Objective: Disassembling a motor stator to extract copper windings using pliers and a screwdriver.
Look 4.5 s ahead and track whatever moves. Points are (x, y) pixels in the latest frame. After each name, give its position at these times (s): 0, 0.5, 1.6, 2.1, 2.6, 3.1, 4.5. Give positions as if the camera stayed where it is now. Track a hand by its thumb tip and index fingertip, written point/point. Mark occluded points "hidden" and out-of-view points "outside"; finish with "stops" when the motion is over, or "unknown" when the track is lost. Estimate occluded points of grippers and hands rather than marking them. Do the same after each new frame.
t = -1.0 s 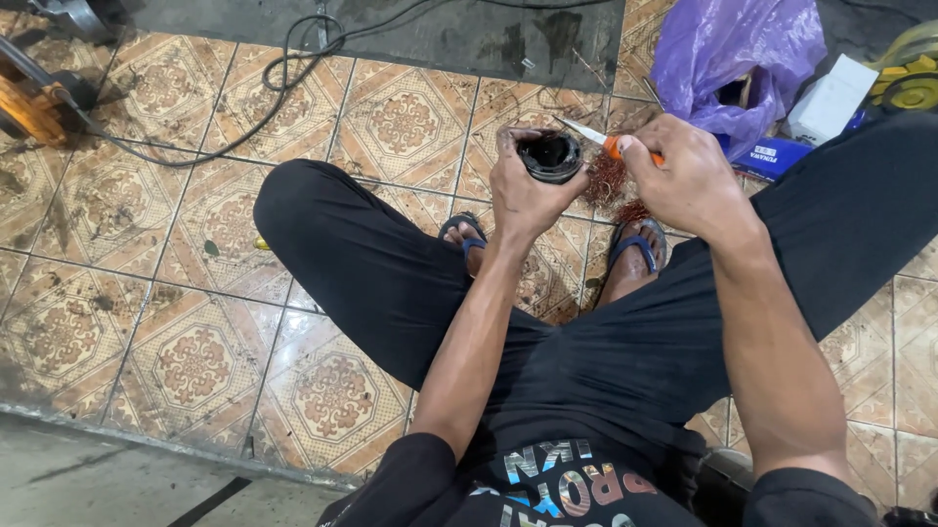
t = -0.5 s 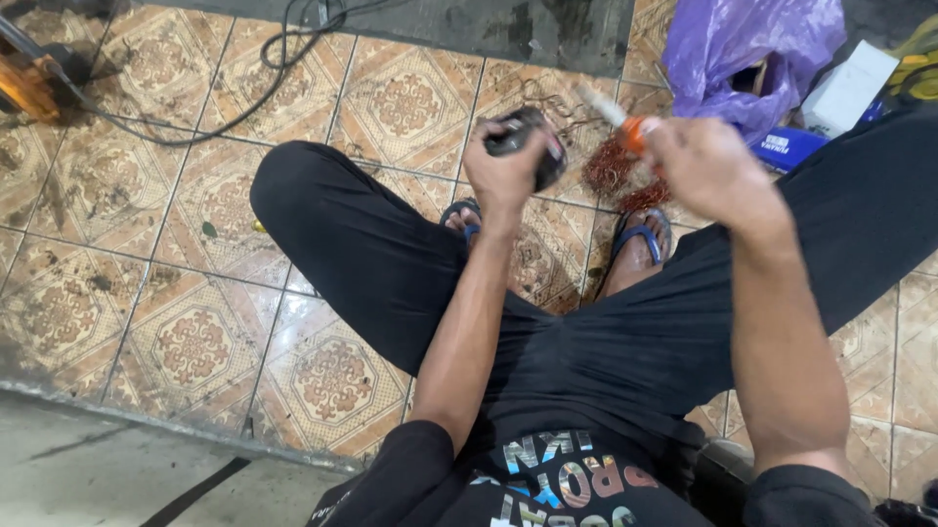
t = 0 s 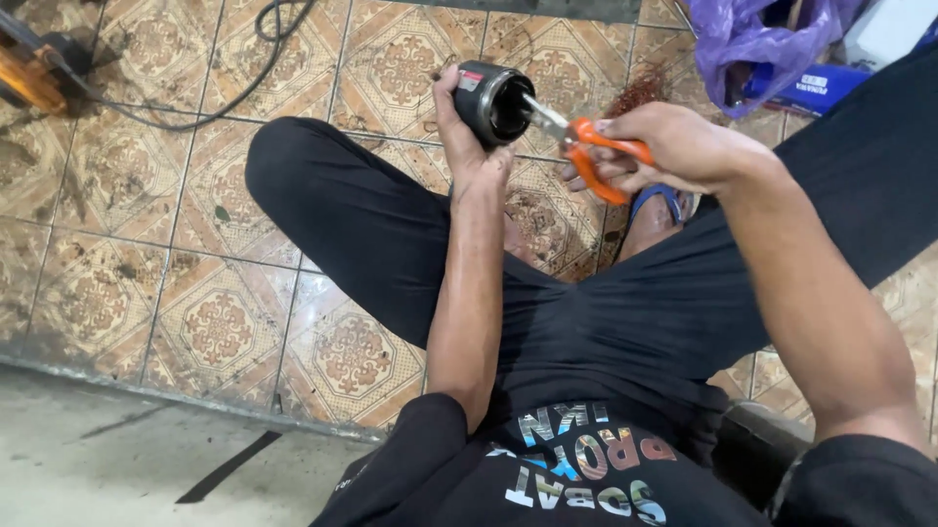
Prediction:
black cylindrical motor stator: (491, 102) (517, 97) (479, 101) (494, 106) (503, 104) (519, 100) (544, 121)
orange-handled needle-nose pliers: (580, 138) (565, 134) (570, 141) (577, 133) (569, 139) (574, 120) (663, 104)
left hand: (455, 72)/(470, 68) (487, 63)/(506, 53) (440, 73)/(461, 72) (456, 73)/(468, 77) (472, 70)/(481, 70) (491, 61)/(504, 65) (558, 89)/(517, 79)
right hand: (602, 124)/(588, 171) (585, 113)/(573, 142) (593, 147)/(603, 180) (585, 152)/(589, 142) (568, 164)/(580, 139) (589, 118)/(588, 150) (677, 98)/(710, 143)

